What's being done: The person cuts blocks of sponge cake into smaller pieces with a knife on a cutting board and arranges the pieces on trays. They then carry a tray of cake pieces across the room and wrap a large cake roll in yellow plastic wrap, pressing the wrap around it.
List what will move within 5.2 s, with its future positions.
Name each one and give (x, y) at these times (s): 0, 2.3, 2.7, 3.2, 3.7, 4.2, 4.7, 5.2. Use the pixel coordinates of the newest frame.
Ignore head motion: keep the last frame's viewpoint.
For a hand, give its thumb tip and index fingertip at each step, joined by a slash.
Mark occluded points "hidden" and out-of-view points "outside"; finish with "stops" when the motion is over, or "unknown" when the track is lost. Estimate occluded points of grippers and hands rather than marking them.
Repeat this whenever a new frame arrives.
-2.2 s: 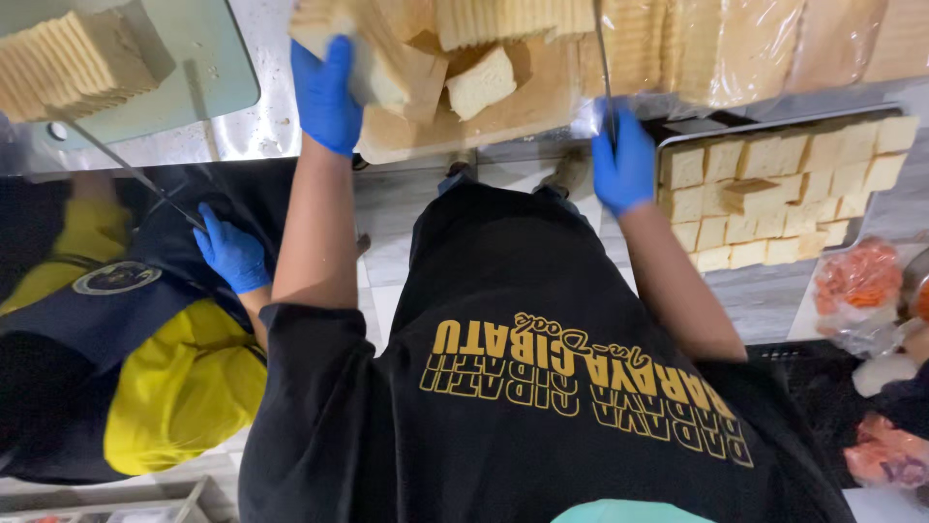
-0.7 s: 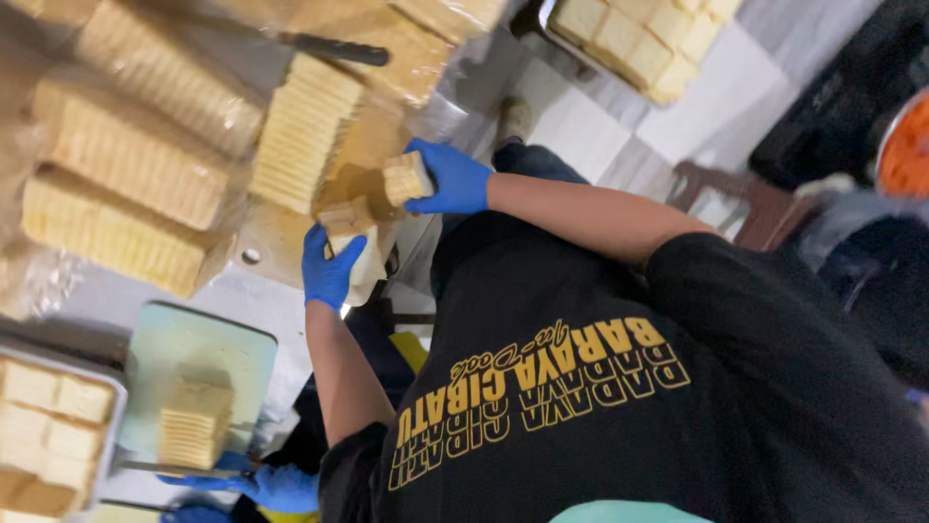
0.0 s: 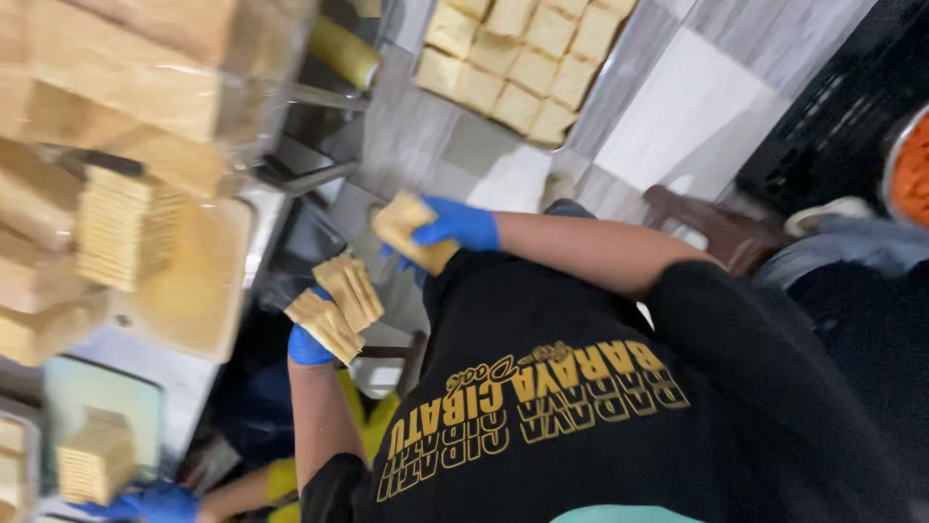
cut sponge cake piece: (411, 232) outside outside outside outside outside stops
brown-crusted sponge cake piece: (350, 291) (681, 243) (675, 247) (675, 230) (658, 216) outside hidden hidden
pale sponge cake piece: (324, 325) (712, 282) (703, 286) (700, 269) (678, 257) (732, 42) (692, 121) (682, 108)
left hand: (306, 299)/(323, 273) (690, 293)/(671, 275) (682, 295)/(667, 278) (681, 277)/(657, 265) (653, 262)/(645, 244) (713, 31)/(703, 31) (679, 112)/(667, 116) (680, 96)/(660, 99)
right hand: (414, 235)/(384, 214) outside outside outside outside outside unknown

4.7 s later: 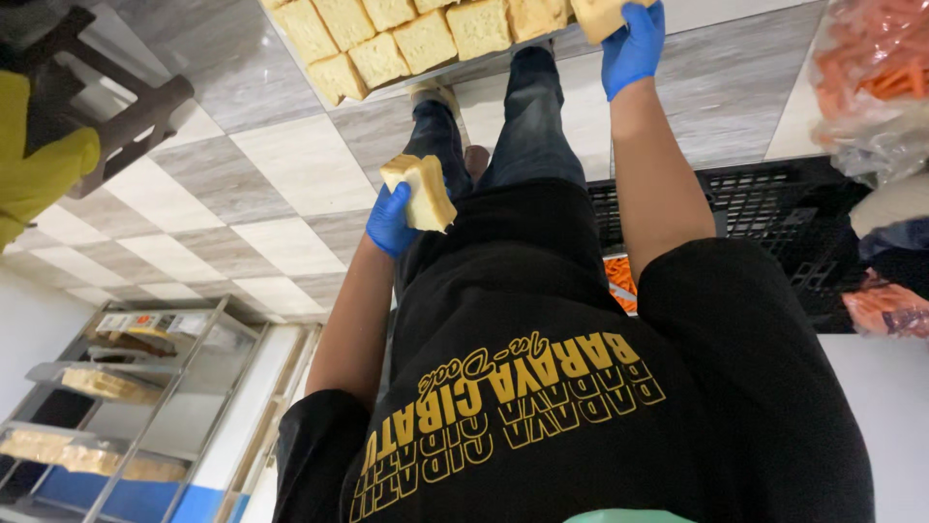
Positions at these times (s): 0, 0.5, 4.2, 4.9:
left hand: (404, 185)/(428, 160) (413, 175)/(426, 147) (423, 256)/(424, 251) (254, 190)/(267, 190)

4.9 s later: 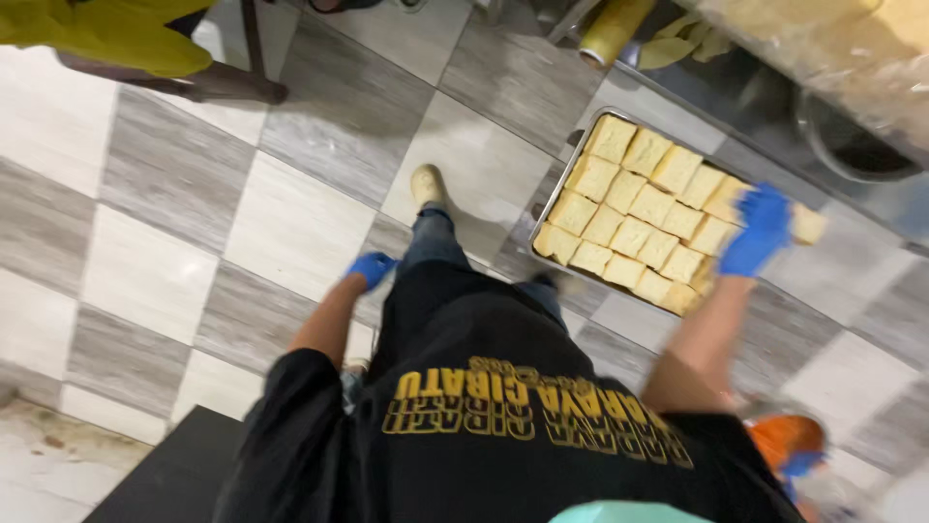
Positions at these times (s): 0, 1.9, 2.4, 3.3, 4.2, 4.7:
left hand: (410, 254)/(397, 257) outside outside outside outside outside
right hand: (775, 183)/(765, 172) (636, 33)/(646, 7) outside outside outside outside

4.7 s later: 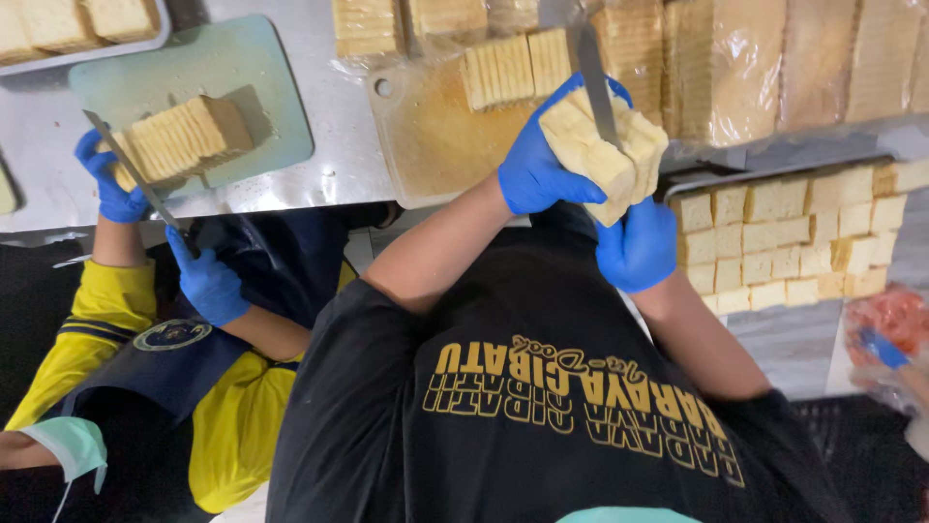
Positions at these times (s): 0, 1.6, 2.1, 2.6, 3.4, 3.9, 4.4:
serrated knife with black handle: (599, 99) (627, 143) (653, 139) (736, 134) (616, 93) (578, 129) (590, 142)
ridged sponge cake block: (604, 150) (560, 134) (553, 128) stops
ridged sponge cake block: (552, 61) (552, 61) (570, 70) (593, 82) (555, 143) (540, 112) (560, 126)
left hand: (591, 187)/(600, 91) (569, 131)/(535, 112) unknown
right hand: (607, 214)/(620, 178) (603, 208)/(603, 211) (615, 214)/(618, 216) (631, 179)/(668, 153) (599, 124)/(570, 135) (603, 229)/(604, 210) (596, 228)/(600, 213)

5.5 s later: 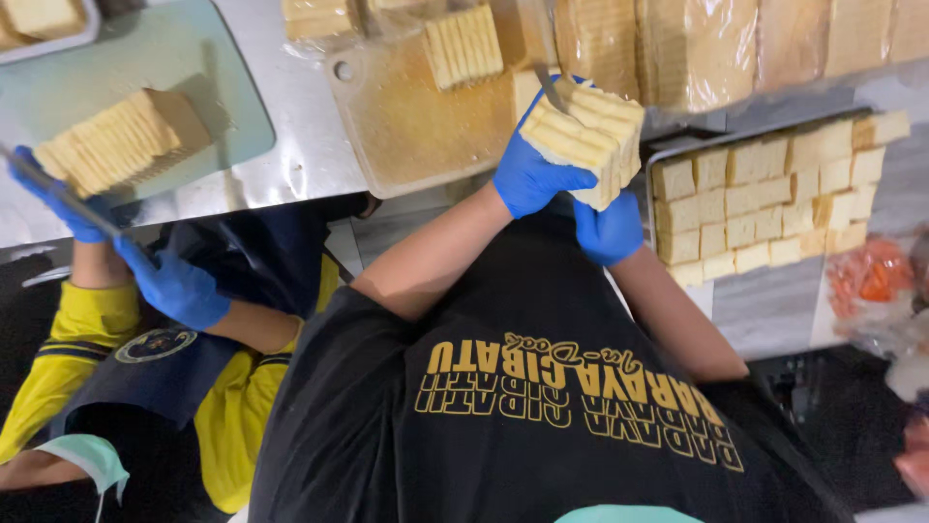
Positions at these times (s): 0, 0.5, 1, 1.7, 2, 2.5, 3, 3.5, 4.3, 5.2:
serrated knife with black handle: (553, 93) (613, 141) (686, 118) (522, 38) (626, 53) (606, 63) (558, 87) (565, 85) (581, 75) (592, 83)
ridged sponge cake block: (585, 138) (560, 71) (540, 17) stops
ridged sponge cake block: (476, 42) hidden hidden (538, 93) (614, 114) (592, 123) (565, 80) (553, 62) (579, 78) (624, 141)
right hand: (579, 197)/(579, 160) (629, 219)/(617, 208) (654, 206)/(641, 190) (525, 171)/(581, 92) (565, 145)/(618, 88) (600, 100)/(571, 115) (589, 216)/(587, 210) (595, 210)/(596, 207) (599, 191)/(600, 179) (590, 175)/(582, 140)

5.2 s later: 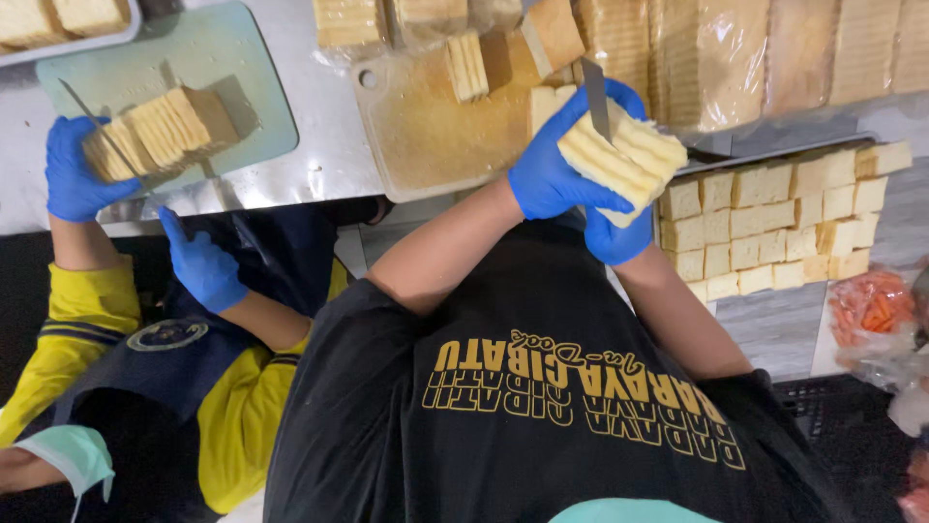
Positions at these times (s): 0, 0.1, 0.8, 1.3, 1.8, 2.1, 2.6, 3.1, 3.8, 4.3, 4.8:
serrated knife with black handle: (598, 105) (580, 104) (620, 92) (596, 75) (568, 56) (577, 123) (592, 89) (547, 84) (557, 111) (475, 97) (639, 116)
ridged sponge cake block: (553, 35) (553, 35) (553, 35) (522, 48) (473, 119) (525, 120) (514, 110) (526, 108) (562, 138) (526, 133) (568, 131)
ridged sponge cake block: (621, 157) (606, 143) (518, 138) hidden hidden hidden hidden hidden hidden hidden hidden
thin ridged sponge cake piece: (466, 65) (466, 65) (466, 65) (464, 52) (517, 53) stops
left hand: (627, 200)/(631, 98) (615, 185)/(607, 98) (521, 118)/(510, 104) (489, 66)/(441, 33) (445, 126)/(482, 106) (477, 120)/(500, 106) (463, 85)/(511, 55) (497, 105)/(519, 49) (561, 176)/(568, 79) (512, 142)/(502, 90) (567, 124)/(552, 102)
right hand: (594, 192)/(587, 159) (590, 193)/(579, 167) (588, 149)/(592, 149) (508, 62)/(546, 45) (536, 105)/(563, 74) (538, 139)/(564, 112) (592, 182)/(587, 181) (566, 198)/(571, 190) (578, 196)/(575, 176) (541, 196)/(540, 180) (592, 185)/(606, 182)

